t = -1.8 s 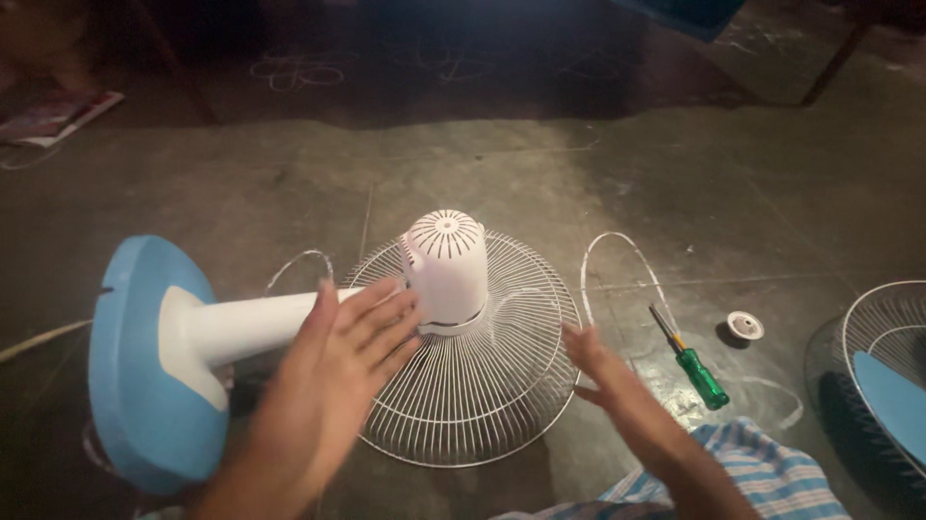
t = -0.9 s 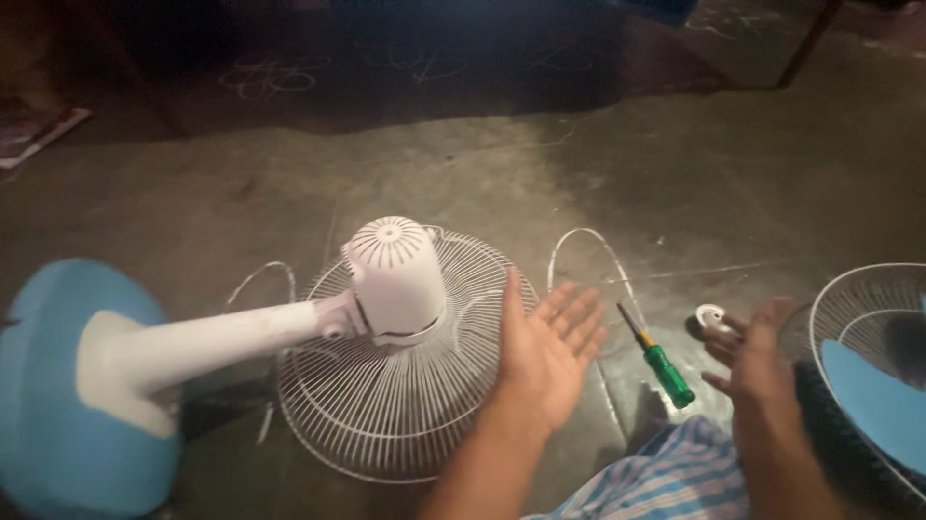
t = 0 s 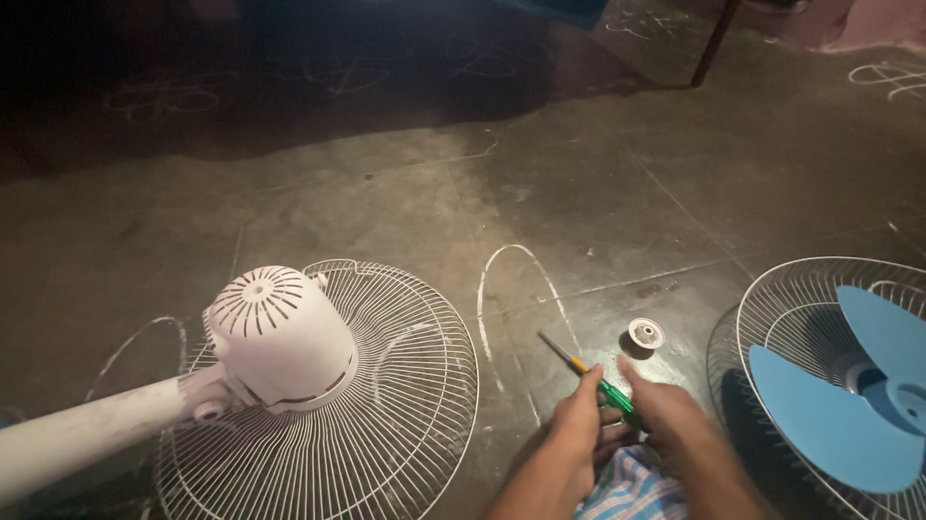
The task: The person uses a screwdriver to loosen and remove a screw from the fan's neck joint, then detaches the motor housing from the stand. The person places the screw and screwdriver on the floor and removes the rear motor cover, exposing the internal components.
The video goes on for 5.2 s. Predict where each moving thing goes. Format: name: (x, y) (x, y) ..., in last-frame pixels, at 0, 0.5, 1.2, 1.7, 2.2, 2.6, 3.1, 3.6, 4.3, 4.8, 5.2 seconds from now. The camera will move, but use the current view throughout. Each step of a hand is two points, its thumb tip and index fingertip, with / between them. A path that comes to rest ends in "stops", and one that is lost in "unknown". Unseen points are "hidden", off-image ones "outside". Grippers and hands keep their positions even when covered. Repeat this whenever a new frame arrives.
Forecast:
green-handled screwdriver: (596, 380) (567, 385) (424, 439) (337, 453) (319, 453) (304, 454) (304, 452) (284, 459) (270, 476) (280, 466) (277, 464)
left hand: (595, 373)/(610, 398) (584, 408)/(591, 424) (354, 479)/(349, 459) (154, 436)/(139, 353) (137, 419)/(185, 355) (132, 421)/(174, 358) (134, 424)/(177, 361) (159, 422)/(170, 366) (176, 420)/(171, 378) stops
right hand: (627, 362)/(631, 403) (587, 427)/(596, 417) (425, 487)/(413, 451) (325, 481)/(325, 461) (298, 468)/(306, 462) (282, 466)/(278, 470) (288, 463)/(284, 473) (263, 475)/(257, 482) (263, 474)/(234, 484) (245, 488)/(254, 469) (275, 466)/(255, 472)

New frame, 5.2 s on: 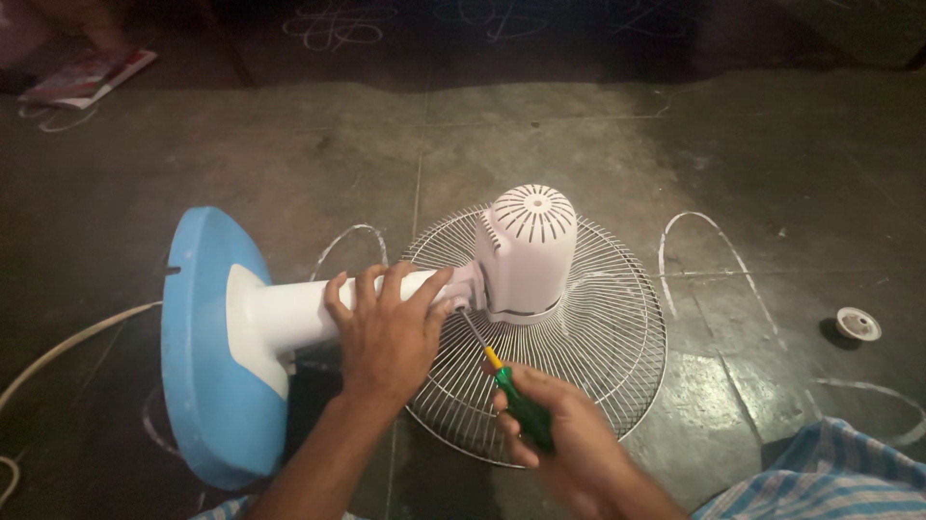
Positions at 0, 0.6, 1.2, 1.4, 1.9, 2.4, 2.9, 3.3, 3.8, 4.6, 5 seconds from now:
left hand: (447, 307)/(446, 274) (432, 315)/(430, 263) (412, 344)/(363, 257) (414, 343)/(362, 261) (413, 342)/(361, 261) (413, 344)/(361, 263) (419, 324)/(361, 262) (425, 310)/(361, 266) (426, 316)/(363, 266) (414, 328)/(361, 267) (413, 326)/(361, 263)
right hand: (520, 372)/(494, 375) (514, 370)/(499, 385) (495, 383)/(499, 362) (509, 366)/(496, 374) (487, 378)/(488, 373) (488, 380)/(487, 368) (506, 367)/(488, 364) (484, 381)/(485, 361) (494, 376)/(480, 362) (479, 379)/(480, 356) (503, 357)/(472, 367)

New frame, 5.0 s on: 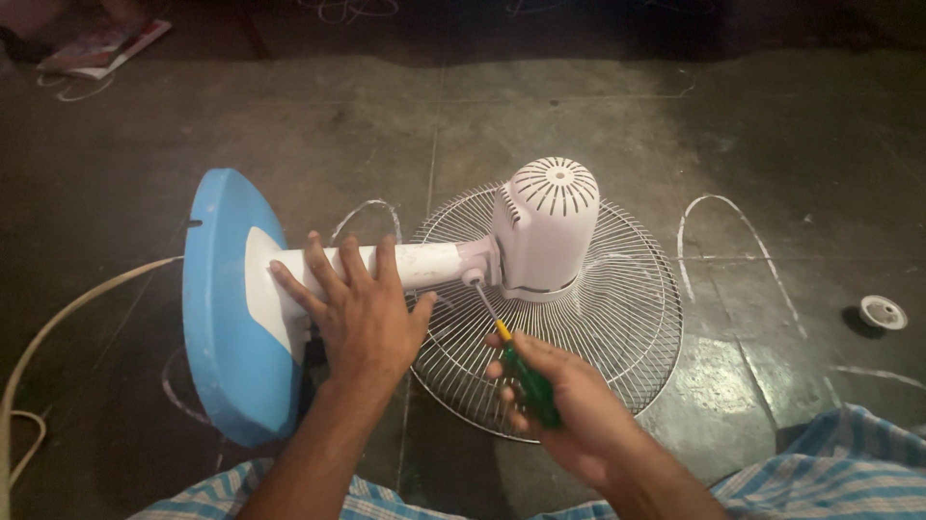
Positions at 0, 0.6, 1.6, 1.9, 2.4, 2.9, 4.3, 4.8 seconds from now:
right hand: (522, 335)/(490, 345) (506, 357)/(501, 340) (512, 350)/(508, 351) (523, 344)/(494, 365) (530, 347)/(510, 352) (526, 351)/(495, 363) (534, 341)/(506, 347) (507, 357)/(510, 341)

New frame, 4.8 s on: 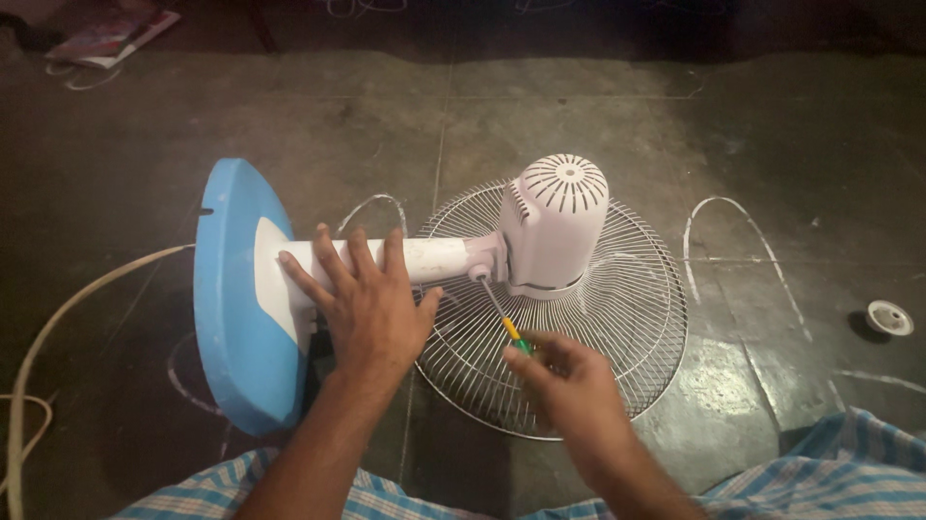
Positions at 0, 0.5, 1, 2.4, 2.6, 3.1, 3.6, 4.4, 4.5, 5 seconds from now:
right hand: (514, 354)/(516, 338) (544, 334)/(502, 346) (509, 366)/(523, 334) (533, 342)/(506, 348) (507, 361)/(511, 345) (539, 336)/(505, 344) (502, 361)/(513, 335) (505, 351)/(494, 350) (493, 364)/(500, 345) (528, 339)/(505, 355)

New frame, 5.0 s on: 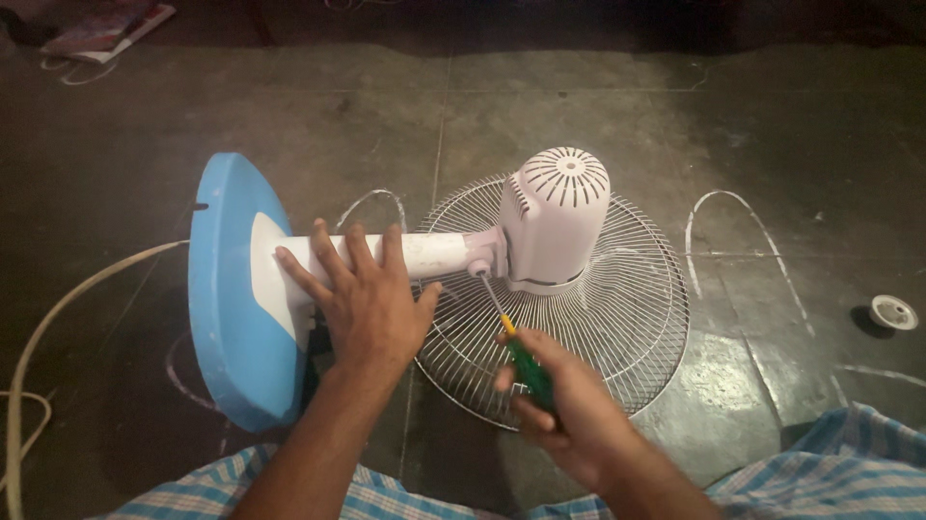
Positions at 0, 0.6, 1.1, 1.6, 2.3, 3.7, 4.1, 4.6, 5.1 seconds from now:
right hand: (529, 330)/(506, 347) (510, 354)/(516, 323) (524, 343)/(504, 351) (510, 340)/(504, 348) (513, 355)/(521, 328) (535, 331)/(502, 353) (510, 353)/(516, 346) (528, 327)/(485, 362) (498, 355)/(511, 342)

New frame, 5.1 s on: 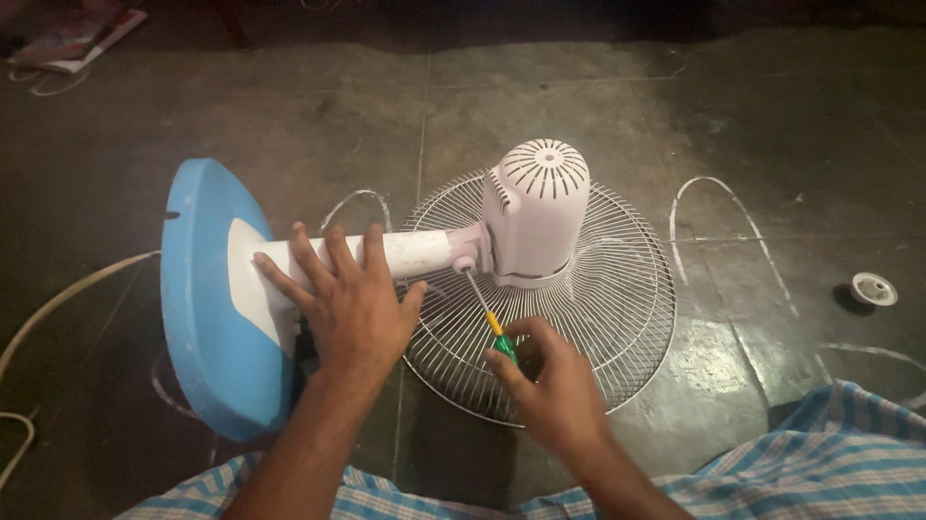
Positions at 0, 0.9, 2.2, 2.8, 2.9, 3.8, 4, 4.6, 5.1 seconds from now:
green-handled screwdriver: (502, 339) (503, 342) (507, 356) (688, 355) (778, 337) (864, 368) (872, 368) (912, 370) (912, 370)
screw with white plastic cap: (464, 264) (468, 265) (472, 281) (475, 279) (474, 279) (486, 298) (510, 307) (577, 357) (573, 320)
left hand: (421, 294)/(367, 229) (471, 293)/(453, 261) (485, 295)/(471, 273) (481, 287)/(477, 267) (479, 287)/(475, 267) (493, 306)/(489, 288) (517, 320)/(513, 298) (579, 366)/(587, 341) (545, 323)/(561, 311)
right hand: (486, 354)/(499, 339) (485, 357)/(491, 335) (490, 363)/(485, 366) (667, 341)/(671, 350) (754, 324)/(755, 330) (848, 341)/(884, 341) (799, 305)/(831, 299) (608, 325)/(570, 320) (620, 335)/(596, 321)

